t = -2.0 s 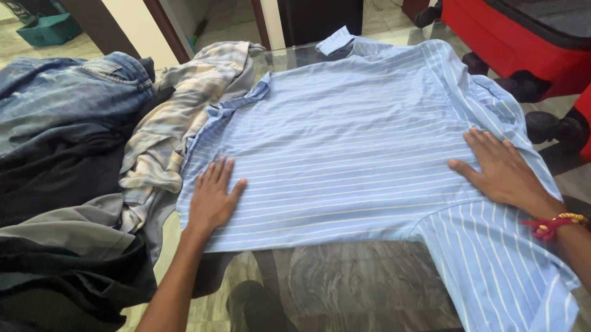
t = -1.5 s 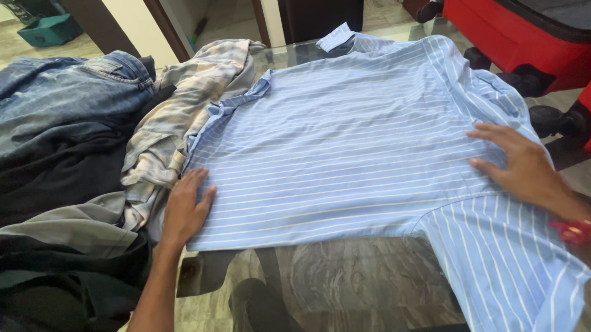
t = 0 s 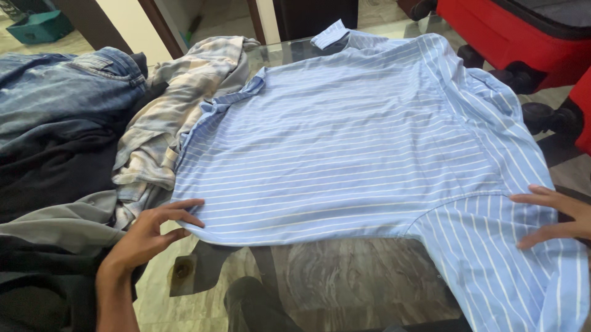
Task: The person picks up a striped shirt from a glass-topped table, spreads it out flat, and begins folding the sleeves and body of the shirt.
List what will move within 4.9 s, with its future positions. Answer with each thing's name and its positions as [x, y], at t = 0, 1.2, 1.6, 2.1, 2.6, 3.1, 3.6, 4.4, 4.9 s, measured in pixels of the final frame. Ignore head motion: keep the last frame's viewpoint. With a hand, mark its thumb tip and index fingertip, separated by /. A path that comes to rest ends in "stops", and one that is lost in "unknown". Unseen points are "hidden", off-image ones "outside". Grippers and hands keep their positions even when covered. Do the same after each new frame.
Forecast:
light blue striped shirt: [351, 149] [349, 123] stops
left hand: [193, 237]/[203, 225] [192, 168]/[190, 166] [197, 159]/[189, 161] [205, 164]/[192, 147] [199, 160]/[179, 154] [198, 203]/[182, 201] [171, 186]/[172, 181] [247, 177]/[245, 156] [273, 188]/[276, 161]
right hand: [557, 256]/[526, 240] [491, 106]/[492, 107] [486, 118]/[490, 119] [482, 123]/[488, 121] [480, 126]/[482, 124] [479, 120]/[488, 127] [477, 116]/[484, 125] [478, 120]/[484, 124] [483, 118]/[490, 126]

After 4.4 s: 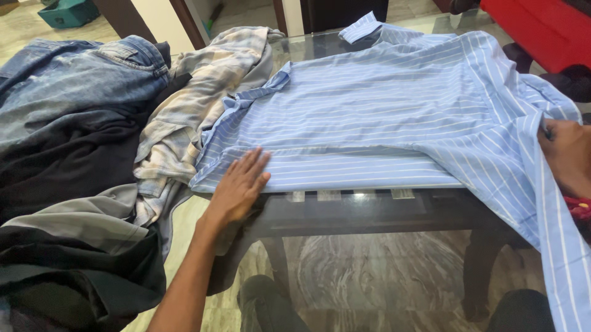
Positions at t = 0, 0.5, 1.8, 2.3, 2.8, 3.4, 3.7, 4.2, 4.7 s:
left hand: [267, 175]/[266, 152] [294, 189]/[299, 161] [479, 303]/[514, 287] [346, 111]/[336, 115] [323, 58]/[329, 9] [349, 169]/[345, 147] [339, 176]/[338, 146] [340, 189]/[330, 158] [329, 188]/[316, 153]
right hand: [522, 127]/[528, 132] [527, 126]/[534, 134] [519, 122]/[527, 121] [510, 128]/[522, 122] [509, 127]/[520, 121] [496, 142]/[501, 121] [528, 122]/[530, 117] [427, 178]/[426, 166] [453, 164]/[455, 155]

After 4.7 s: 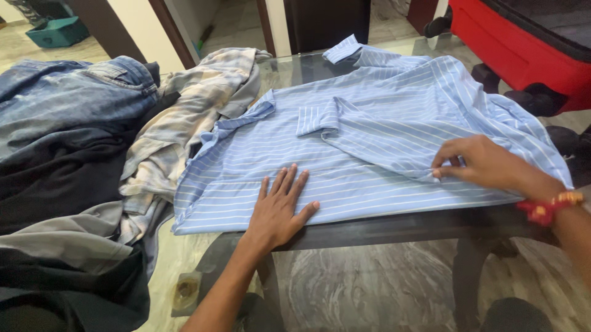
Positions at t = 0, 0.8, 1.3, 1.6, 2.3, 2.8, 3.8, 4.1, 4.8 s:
light blue striped shirt: [362, 151] [359, 151] [359, 149] [360, 149] [358, 147] [358, 151] [365, 161] stops
left hand: [316, 204]/[303, 170] [279, 185]/[260, 163] [298, 191]/[294, 174] [318, 201]/[316, 173] [312, 200]/[299, 165] [262, 183]/[259, 175] [316, 203]/[310, 172] [314, 207]/[307, 183] [310, 191]/[291, 165]
right hand: [433, 180]/[434, 171] [444, 163]/[441, 146] [507, 168]/[535, 168] [531, 192]/[523, 164] [517, 146]/[520, 134] [438, 184]/[438, 149] [423, 196]/[421, 160] [432, 203]/[429, 176] [428, 140]/[423, 130]

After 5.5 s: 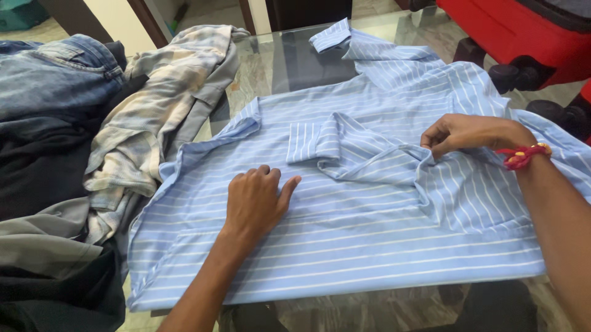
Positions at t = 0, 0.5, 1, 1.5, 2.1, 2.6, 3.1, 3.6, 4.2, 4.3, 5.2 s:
left hand: [298, 180]/[274, 190] [293, 180]/[276, 169] [290, 179]/[273, 162] [289, 179]/[273, 162] [289, 181]/[273, 163] [289, 180]/[273, 164] [283, 238]/[272, 226] [236, 221]/[230, 212] [195, 204]/[194, 195] [187, 219]/[188, 206] [296, 188]/[283, 190]
right hand: [433, 160]/[430, 159] [453, 92]/[460, 92] [435, 113]/[412, 96] [380, 150]/[381, 122] [380, 83]/[383, 94] [418, 73]/[419, 36] [497, 153]/[519, 147] [516, 158]/[530, 171] [529, 160]/[541, 156] [521, 156]/[537, 146] [517, 134]/[538, 130]

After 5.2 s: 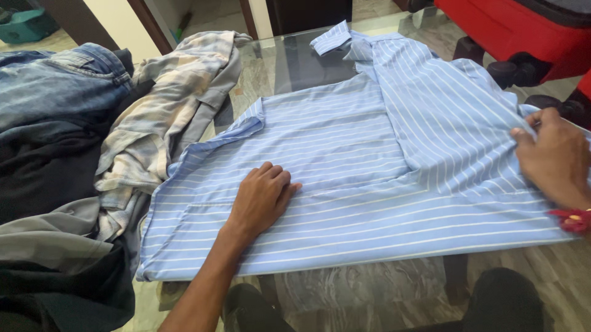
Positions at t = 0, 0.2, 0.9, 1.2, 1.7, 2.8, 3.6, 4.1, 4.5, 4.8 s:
left hand: [299, 185]/[287, 188] [312, 189]/[302, 183] [397, 230]/[376, 195] [433, 222]/[432, 181] [396, 173]/[362, 142] [388, 176]/[366, 146] [406, 194]/[412, 159] [407, 194]/[411, 164] stops
right hand: [513, 130]/[533, 126] [479, 143]/[499, 122] [439, 178]/[444, 141] [436, 126]/[441, 122] [404, 119]/[411, 104] [403, 116]/[415, 96] [417, 74]/[433, 59] [429, 66]/[436, 54] [427, 39]/[436, 49] [424, 20]/[418, 27]

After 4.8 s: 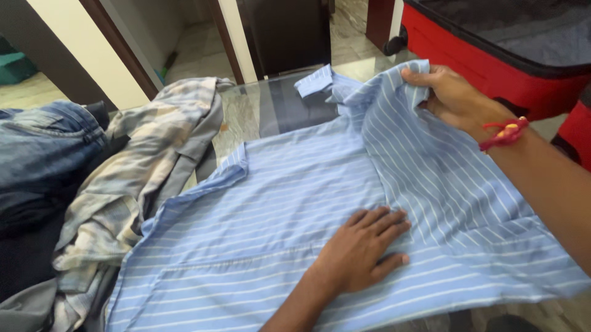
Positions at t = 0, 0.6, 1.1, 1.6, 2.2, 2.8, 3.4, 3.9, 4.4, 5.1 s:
light blue striped shirt: [356, 214] [357, 216] [359, 216] [359, 217] [360, 217] [359, 218] [362, 226] [348, 218] [358, 225] [353, 220]
left hand: [405, 259]/[406, 223] [410, 262]/[402, 220] [408, 263]/[406, 227] [408, 262]/[404, 228] [408, 260]/[405, 229] [407, 259]/[413, 209] [403, 254]/[399, 205] [401, 253]/[396, 205] [400, 253]/[400, 206] [392, 235]/[392, 205]
right hand: [405, 74]/[400, 80] [507, 186]/[495, 162] [572, 247]/[549, 220] outside/[564, 240] [584, 303]/[565, 264] [468, 304]/[454, 287] [485, 289]/[512, 303] outside [477, 216]/[475, 207] [507, 195]/[503, 187]

